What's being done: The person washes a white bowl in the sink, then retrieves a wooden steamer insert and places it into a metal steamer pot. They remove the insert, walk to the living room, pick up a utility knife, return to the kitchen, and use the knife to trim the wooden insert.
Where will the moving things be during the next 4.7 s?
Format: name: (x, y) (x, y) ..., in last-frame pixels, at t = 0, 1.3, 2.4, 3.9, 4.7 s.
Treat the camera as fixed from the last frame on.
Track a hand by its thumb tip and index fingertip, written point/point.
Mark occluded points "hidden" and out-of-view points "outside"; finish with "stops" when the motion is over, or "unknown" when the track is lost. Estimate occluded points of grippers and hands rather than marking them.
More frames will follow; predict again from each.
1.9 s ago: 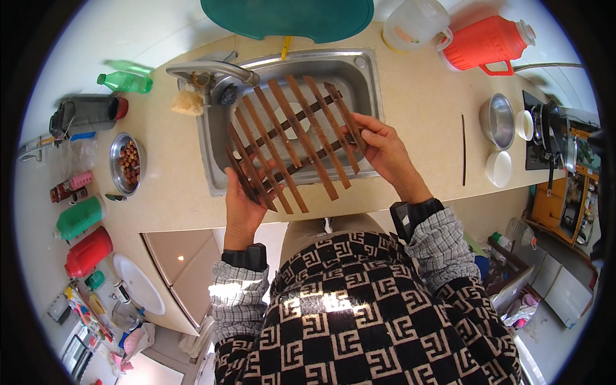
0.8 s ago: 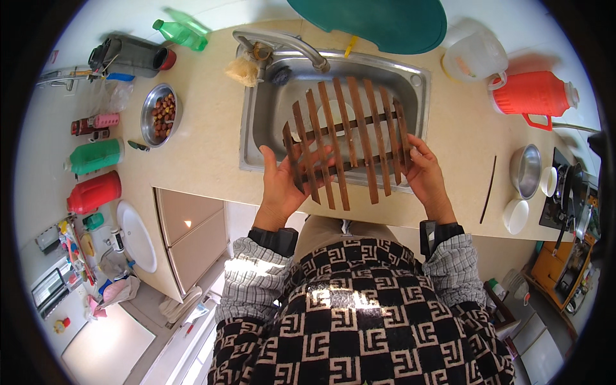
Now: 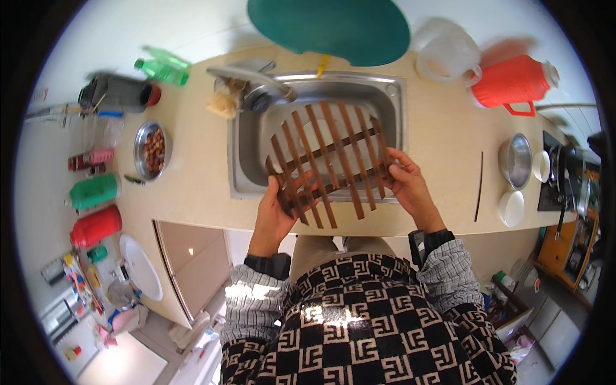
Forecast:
round slatted wooden steamer insert: (327, 164) (522, 289) (578, 236) (578, 203) (576, 203)
left hand: (266, 177)/(293, 167) (529, 278)/(524, 274) (579, 236)/(577, 233) (579, 224)/(576, 215) (576, 228)/(575, 218)
right hand: (391, 168)/(385, 150) (511, 310)/(515, 303) (571, 267)/(572, 262) (582, 199)/(577, 194) (587, 197)/(582, 191)

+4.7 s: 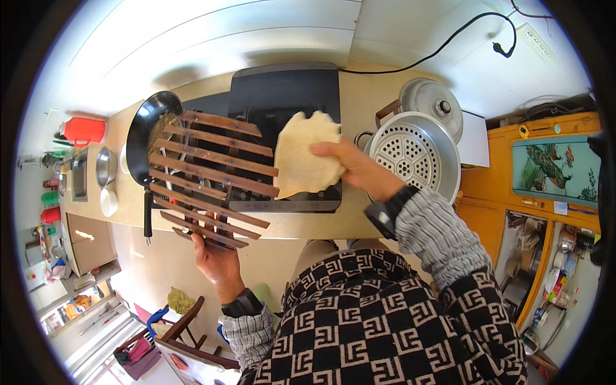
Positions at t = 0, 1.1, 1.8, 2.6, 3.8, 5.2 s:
round slatted wooden steamer insert: (212, 180) (419, 169) (411, 169) (411, 168) (414, 168) (416, 167)
left hand: (193, 239)/(195, 216) (392, 188)/(392, 175) (387, 190)/(390, 183) (360, 215)/(363, 206) (359, 215)/(361, 206) (364, 216)/(363, 211)
right hand: (314, 147)/(305, 139) (420, 187)/(424, 168) (406, 181)/(415, 163) (405, 180)/(416, 168) (406, 180)/(416, 168) (412, 183)/(414, 167)

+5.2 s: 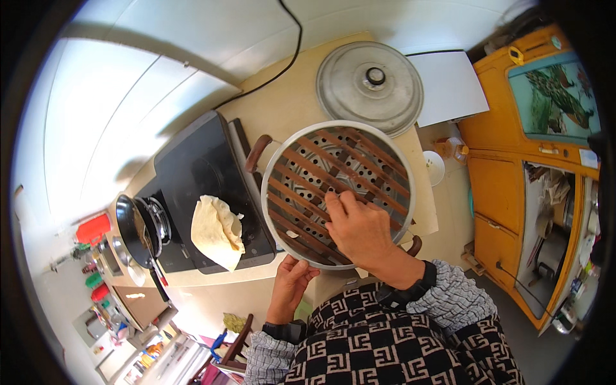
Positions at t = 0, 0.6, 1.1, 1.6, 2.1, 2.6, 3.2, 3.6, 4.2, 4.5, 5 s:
left hand: (303, 260)/(307, 250) (314, 261)/(319, 245) (313, 258)/(319, 245) (306, 259)/(310, 247) (299, 260)/(304, 248) (297, 262)/(303, 245) (299, 266)/(304, 246) (299, 269)/(306, 250) (302, 273)/(308, 254) (307, 270)/(316, 252) (318, 269)/(325, 254)
right hand: (336, 219)/(333, 198) (341, 222)/(336, 191) (339, 220)/(334, 189) (336, 219)/(336, 197) (332, 218)/(331, 197) (329, 221)/(328, 201) (333, 222)/(330, 198) (336, 229)/(329, 203) (338, 231)/(330, 206) (340, 237)/(332, 207) (343, 229)/(332, 204)

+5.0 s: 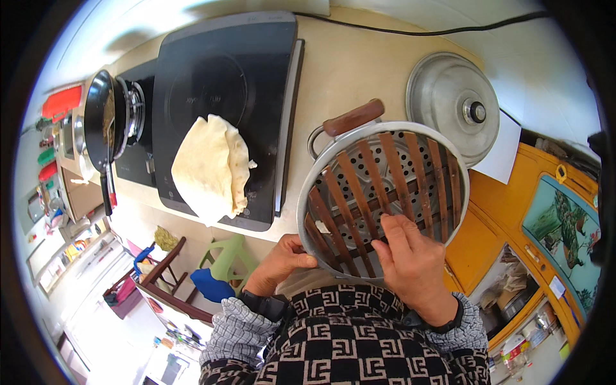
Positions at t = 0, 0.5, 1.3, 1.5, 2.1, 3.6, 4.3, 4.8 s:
round slatted wooden steamer insert: (383, 200) (382, 204) (382, 203) (380, 204) (379, 206) (396, 208) (386, 200) (385, 201)
left hand: (316, 263)/(325, 245) (322, 260)/(330, 248) (297, 236)/(294, 214) (302, 230)/(306, 210) (307, 248)/(313, 240) (305, 267)/(310, 249) (289, 264)/(296, 256) (285, 263)/(292, 260)
right hand: (377, 244)/(386, 217) (385, 237)/(390, 218) (385, 226)/(390, 212) (385, 225)/(391, 211) (383, 224)/(388, 210) (376, 232)/(382, 219) (363, 252)/(371, 228) (361, 253)/(367, 228)

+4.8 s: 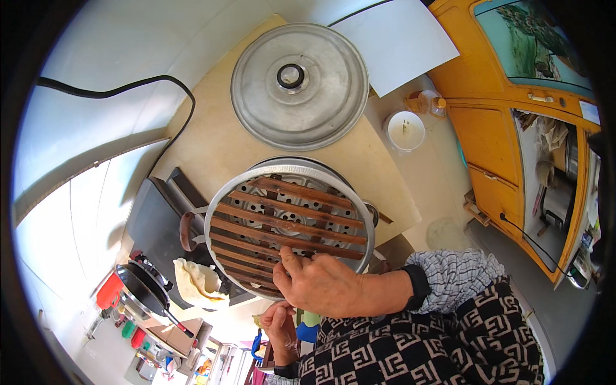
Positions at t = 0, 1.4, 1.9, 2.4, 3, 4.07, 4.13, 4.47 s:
round slatted wooden steamer insert: (289, 231) (289, 234) (282, 238) (267, 276) (262, 273) (235, 371) (232, 371) (222, 373)
left hand: (280, 307)/(288, 301) (290, 314)/(289, 293) (303, 308)/(299, 288) (283, 311)/(273, 285) (260, 315)/(241, 296) outside outside outside
right hand: (295, 283)/(285, 263) (302, 270)/(294, 260) (302, 259)/(291, 250) (284, 275)/(279, 261) (299, 232)/(283, 203) (239, 353)/(230, 347) (233, 353)/(225, 347) (215, 357)/(213, 352)

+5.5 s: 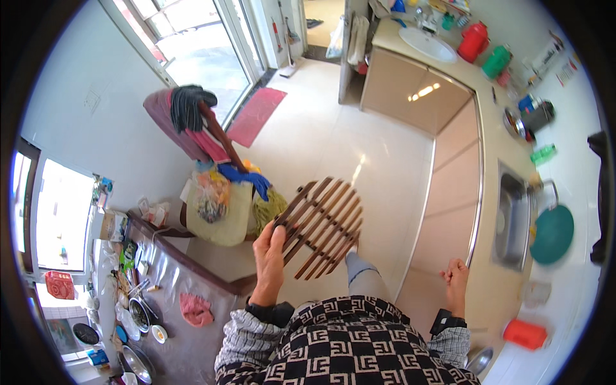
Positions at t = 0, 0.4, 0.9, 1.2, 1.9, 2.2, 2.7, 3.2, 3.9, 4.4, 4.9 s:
round slatted wooden steamer insert: (319, 226) (284, 122) (274, 38) (273, 21) (302, 7) (324, 9) (351, 31) (423, 54) (475, 74) (443, 57) (322, 48)
left hand: (282, 229)/(290, 223) (240, 135)/(248, 132) (248, 42)/(252, 43) (254, 23)/(256, 25) (289, 4)/(292, 7) (313, 6)/(317, 11) (347, 20)/(351, 26) (425, 47)/(429, 54) (469, 59)/(469, 66) (432, 44)/(432, 50) (301, 44)/(303, 46)
right hand: (451, 258)/(450, 266) (370, 103)/(366, 105) (358, 52)/(357, 53) (293, 16)/(293, 15) (305, 5)/(311, 3) (330, 7)/(344, 2) (365, 28)/(374, 27) (438, 64)/(447, 63) (508, 189)/(510, 188) (488, 133)/(489, 137) (392, 66)/(392, 64)

